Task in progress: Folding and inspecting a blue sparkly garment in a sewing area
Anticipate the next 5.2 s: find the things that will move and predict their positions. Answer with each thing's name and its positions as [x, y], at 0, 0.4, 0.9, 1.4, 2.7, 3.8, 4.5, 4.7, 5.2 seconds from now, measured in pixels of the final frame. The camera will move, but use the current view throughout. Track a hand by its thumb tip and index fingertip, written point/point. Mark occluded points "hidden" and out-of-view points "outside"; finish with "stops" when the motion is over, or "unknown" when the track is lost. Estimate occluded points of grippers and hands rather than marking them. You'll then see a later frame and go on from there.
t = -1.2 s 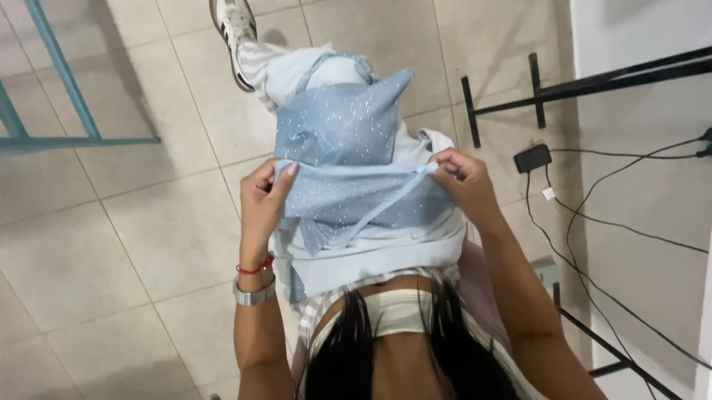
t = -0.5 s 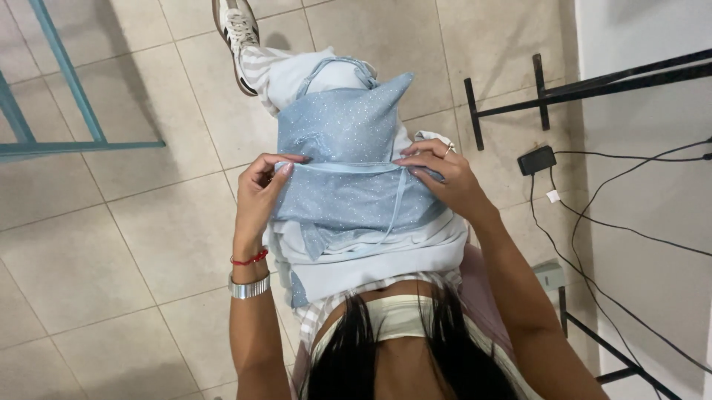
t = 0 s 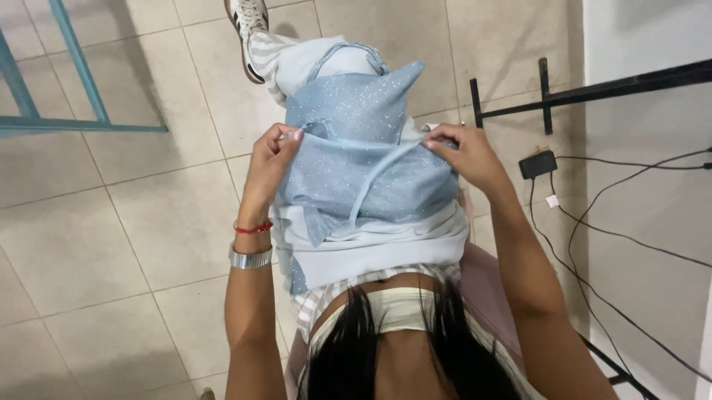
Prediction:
blue sparkly garment: [362, 153] [355, 151] [357, 152] [358, 157] [359, 167] [427, 115] [389, 176] [356, 182] [327, 143]
left hand: [297, 134]/[299, 137] [284, 202]/[285, 206] [311, 230]/[329, 216] [319, 224]/[305, 213] [338, 186]/[344, 171] outside [416, 89]/[412, 99] [400, 122]/[401, 128] [289, 187]/[291, 181]
right hand: [427, 146]/[424, 141] [395, 212]/[396, 208] [373, 225]/[374, 221] [379, 245]/[377, 243] [417, 154]/[411, 147] outside [570, 207]/[564, 207] [411, 271]/[413, 274] [345, 250]/[347, 233]

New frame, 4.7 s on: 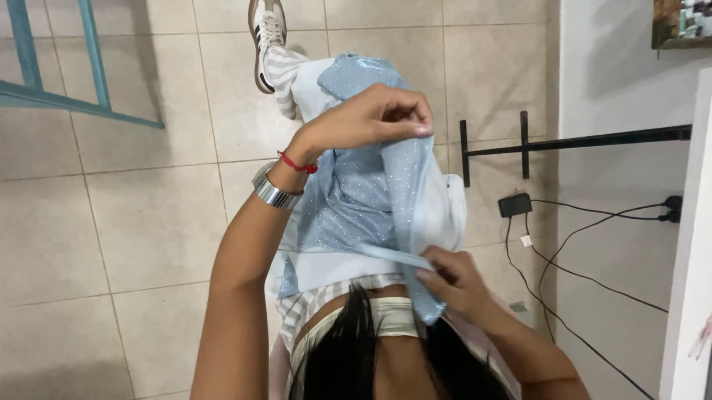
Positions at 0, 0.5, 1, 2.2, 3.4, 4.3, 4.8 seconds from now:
blue sparkly garment: [373, 183] [341, 149] [332, 154] [355, 169] [359, 161] [353, 168] [343, 169]
left hand: [430, 128]/[429, 134] [301, 185]/[302, 180] [294, 218]/[296, 204] [367, 238]/[373, 238] [364, 192]/[374, 185] [359, 203]/[349, 196] [339, 212]/[339, 210]
right hand: [415, 274]/[416, 278] [348, 253]/[350, 237] [357, 244]/[354, 224] [439, 222]/[435, 213] [414, 232]/[429, 206] [450, 213]/[449, 211] [407, 221]/[410, 216]

